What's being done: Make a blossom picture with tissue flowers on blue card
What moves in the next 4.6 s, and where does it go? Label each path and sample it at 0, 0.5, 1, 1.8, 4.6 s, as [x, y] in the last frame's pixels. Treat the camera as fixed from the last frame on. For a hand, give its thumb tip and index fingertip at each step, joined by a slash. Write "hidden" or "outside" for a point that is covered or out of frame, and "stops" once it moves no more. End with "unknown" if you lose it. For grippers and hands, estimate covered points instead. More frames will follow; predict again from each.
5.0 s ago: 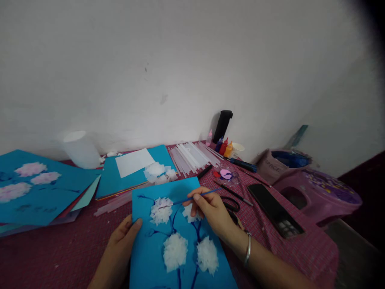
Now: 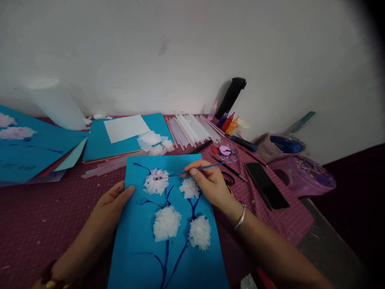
thin blue paintbrush: [188, 172] [191, 166] [192, 167] [188, 177] [182, 188]
right hand: [190, 169]/[186, 172] [196, 162]/[192, 164] [195, 165]/[191, 168] [190, 173]/[184, 176] [181, 189]/[173, 188]

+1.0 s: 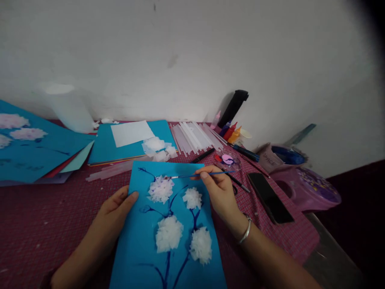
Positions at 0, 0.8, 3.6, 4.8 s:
thin blue paintbrush: [196, 175] [192, 185] [186, 196] [182, 196]
right hand: [199, 173]/[195, 176] [194, 181]/[188, 184] [185, 197]/[178, 196] [181, 199]/[172, 199]

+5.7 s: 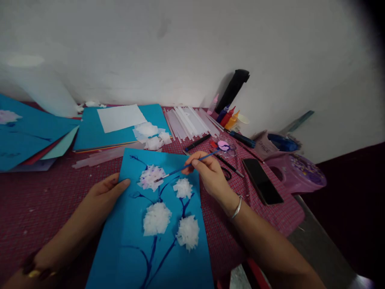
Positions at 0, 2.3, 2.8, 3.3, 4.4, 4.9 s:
thin blue paintbrush: [187, 166] [204, 156] [199, 160] [190, 165] [183, 169] [189, 167]
right hand: [189, 160]/[185, 165] [209, 150]/[201, 156] [203, 153]/[195, 159] [191, 160]/[184, 163] [185, 168]/[179, 170] [193, 162]/[188, 165]

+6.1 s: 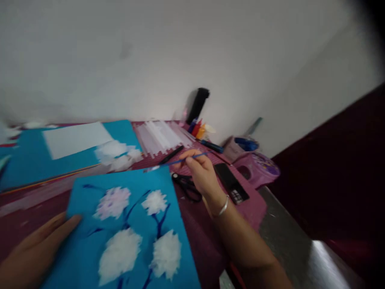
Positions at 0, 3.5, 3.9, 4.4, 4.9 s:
thin blue paintbrush: [176, 162] [164, 190] [169, 183] [168, 180] [174, 177]
right hand: [188, 158]/[180, 160] [165, 187]/[158, 192] [172, 179]/[165, 185] [171, 178]/[164, 182] [176, 172]/[169, 177]

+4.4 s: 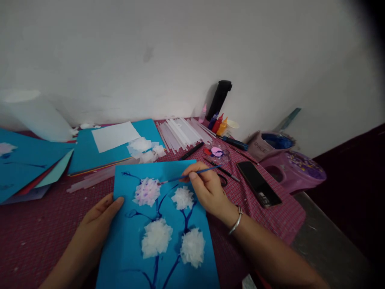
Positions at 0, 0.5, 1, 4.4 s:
left hand: [134, 200]/[128, 192] [132, 198]/[129, 193] [133, 200]/[130, 200] [132, 202]/[131, 196]

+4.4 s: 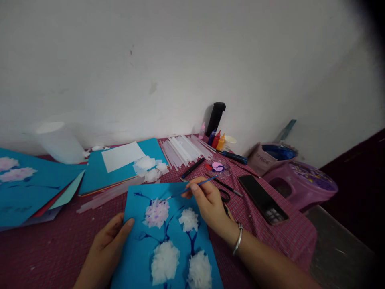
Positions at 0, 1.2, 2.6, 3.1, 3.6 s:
thin blue paintbrush: [188, 189] [182, 198] [190, 192] [242, 154] [237, 158]
blue card with four tissue flowers and painted branches: [168, 260] [167, 261] [164, 258] [163, 253] [162, 248]
right hand: [193, 183]/[189, 188] [182, 196]/[177, 198] [195, 186]/[189, 190] [241, 152]/[237, 155] [234, 155]/[232, 158]

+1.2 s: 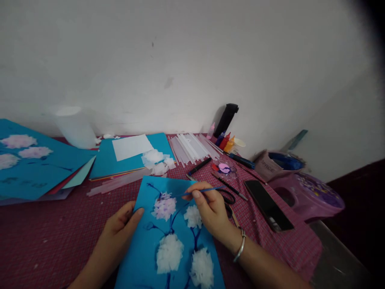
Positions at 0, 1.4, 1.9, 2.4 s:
thin blue paintbrush: [191, 193] [200, 188] [252, 157] [245, 161]
blue card with four tissue flowers and painted branches: [171, 252] [168, 249] [166, 244] [165, 240]
right hand: [192, 191]/[186, 193] [206, 183]/[199, 186] [251, 155]/[246, 158] [242, 158]/[240, 160]

